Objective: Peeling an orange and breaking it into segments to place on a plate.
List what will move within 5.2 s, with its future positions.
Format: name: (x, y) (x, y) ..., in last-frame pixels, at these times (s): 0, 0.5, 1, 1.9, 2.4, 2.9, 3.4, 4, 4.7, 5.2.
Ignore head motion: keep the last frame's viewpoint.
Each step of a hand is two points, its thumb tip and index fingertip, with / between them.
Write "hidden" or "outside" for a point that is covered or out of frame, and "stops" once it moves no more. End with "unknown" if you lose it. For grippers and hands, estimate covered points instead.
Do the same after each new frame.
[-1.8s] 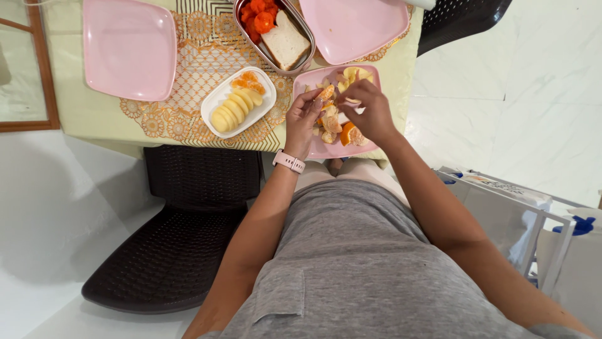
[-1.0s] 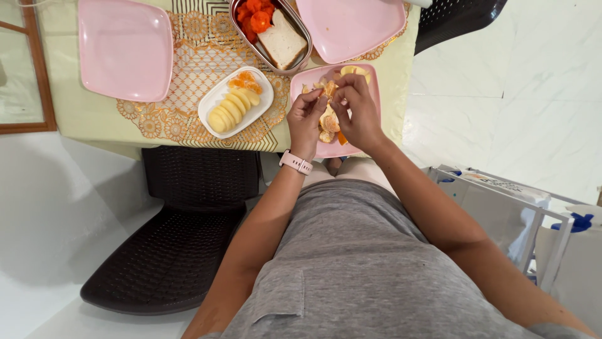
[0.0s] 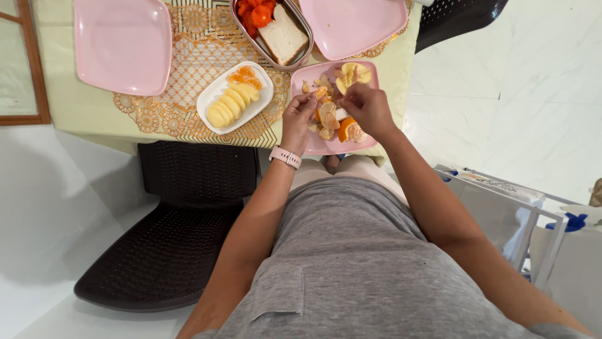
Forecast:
orange segment: (321, 92) (312, 104) (278, 88) (257, 70) stops
peeled orange chunk: (329, 120) (329, 120) (329, 120) (329, 120) (324, 106) (338, 97) (343, 98) (327, 97) (320, 92) (321, 88)
orange segment: hidden hidden hidden hidden hidden hidden hidden (344, 100) (333, 89) (331, 89)
left hand: (314, 98)/(315, 95) (303, 102)/(307, 103) (267, 106)/(265, 107) (283, 105)/(283, 104) (321, 110)/(314, 107) (332, 101)/(332, 99) (341, 102)/(340, 98) (321, 100)/(321, 87) (323, 90)/(322, 90) (324, 89)/(320, 87)
right hand: (341, 102)/(347, 100) (318, 105)/(315, 86) (282, 91)/(284, 84) (335, 102)/(334, 97) (325, 113)/(336, 109) (342, 104)/(344, 98) (347, 106)/(350, 99) (346, 102)/(348, 98) (335, 93)/(334, 88) (335, 97)/(335, 93)

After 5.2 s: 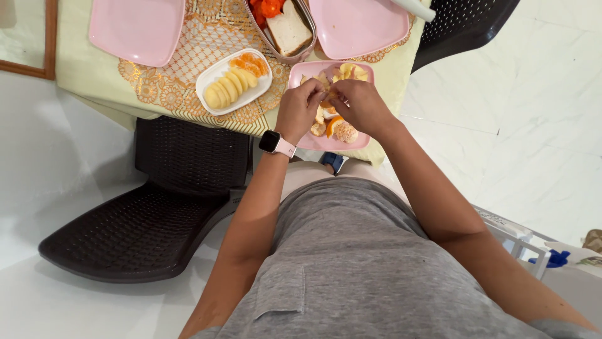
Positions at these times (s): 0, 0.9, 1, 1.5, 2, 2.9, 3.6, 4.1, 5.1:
peeled orange chunk: (322, 91) (329, 109) stops
left hand: (325, 93)/(320, 91) (320, 105)/(321, 102) (322, 98)/(325, 98) (324, 91)/(320, 93) (322, 104)/(312, 111) (339, 102)/(336, 100) (326, 94)/(326, 94) (329, 93)/(324, 99) (318, 105)/(316, 104)
right hand: (334, 101)/(334, 97) (348, 94)/(346, 93) (344, 95)/(346, 93) (328, 107)/(331, 99) (343, 95)/(341, 79) (347, 92)/(342, 81) (347, 100)/(336, 86) (341, 98)/(331, 86) (343, 98)/(345, 84)

